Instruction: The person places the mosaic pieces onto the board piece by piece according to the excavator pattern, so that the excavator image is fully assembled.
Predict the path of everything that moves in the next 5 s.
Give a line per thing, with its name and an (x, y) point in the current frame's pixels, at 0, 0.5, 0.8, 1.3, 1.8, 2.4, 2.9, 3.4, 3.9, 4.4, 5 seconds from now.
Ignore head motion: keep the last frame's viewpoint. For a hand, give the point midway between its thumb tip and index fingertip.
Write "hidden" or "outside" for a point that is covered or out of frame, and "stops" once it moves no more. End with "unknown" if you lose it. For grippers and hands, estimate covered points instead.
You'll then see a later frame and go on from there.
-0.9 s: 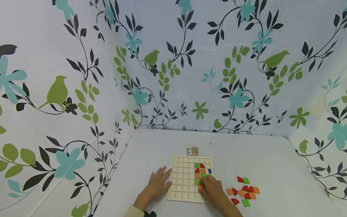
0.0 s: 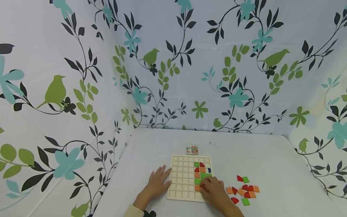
red quarter-circle tile: (240, 178) (242, 177) (240, 175) (233, 173) (230, 171) (229, 170) (228, 169) (219, 164) (200, 160) (192, 164) (191, 164)
right hand: (197, 187) (237, 175) (234, 176) (228, 175) (225, 171) (225, 170) (224, 169) (216, 164) (196, 160) (188, 165) (188, 165)

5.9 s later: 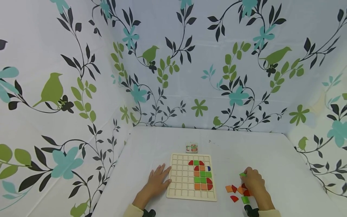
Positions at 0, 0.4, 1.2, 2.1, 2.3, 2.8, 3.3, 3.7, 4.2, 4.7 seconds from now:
green square tile: (243, 175) (234, 168) (194, 166) (191, 168) stops
orange square tile: (229, 189) (229, 189) (229, 189) (229, 189) (229, 189) (229, 188) (229, 186) (231, 183) (228, 176) (219, 168)
right hand: (240, 174) (230, 168) (191, 166) (187, 168) (188, 169) (218, 178) (223, 185) (225, 182) (223, 175) (213, 168)

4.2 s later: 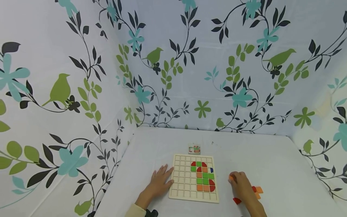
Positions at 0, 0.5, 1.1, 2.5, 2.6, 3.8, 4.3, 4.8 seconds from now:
orange square tile: (231, 178) (221, 169) (193, 173) stops
red quarter-circle tile: (238, 191) (238, 191) (238, 191) (240, 191) (240, 191) (231, 182) (227, 178) (230, 177)
right hand: (226, 177) (216, 169) (189, 174) (233, 189) (233, 189) (225, 182) (222, 178) (225, 177)

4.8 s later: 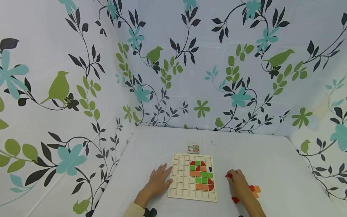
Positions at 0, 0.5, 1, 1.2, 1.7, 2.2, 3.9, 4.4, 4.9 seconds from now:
red quarter-circle tile: (228, 176) (216, 168) (193, 176) (192, 178) stops
red quarter-circle tile: (235, 200) (235, 200) (235, 200) (235, 200) (235, 200) (235, 200) (234, 199) (232, 198) (228, 197)
right hand: (224, 176) (212, 169) (190, 177) (189, 179) (189, 180) (189, 181) (227, 200) (225, 199) (223, 198)

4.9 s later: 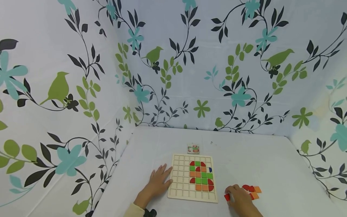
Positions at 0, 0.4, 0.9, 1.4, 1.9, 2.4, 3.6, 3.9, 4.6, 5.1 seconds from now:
red quarter-circle tile: (228, 197) (225, 194) (223, 186) (220, 178) (199, 182) (193, 186) stops
right hand: (223, 198) (219, 196) (218, 187) (215, 179) (193, 182) (188, 186) stops

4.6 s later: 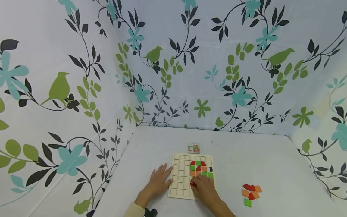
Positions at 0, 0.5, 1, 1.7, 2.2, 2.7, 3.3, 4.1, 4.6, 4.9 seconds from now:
orange square tile: (258, 189) (258, 189) (258, 189) (258, 189) (258, 189) (257, 185) (237, 173) (217, 162) (204, 160) (192, 163)
right hand: (188, 185) (188, 186) (188, 187) (209, 180) (255, 191) (253, 185) (233, 172) (214, 162) (202, 159) (188, 163)

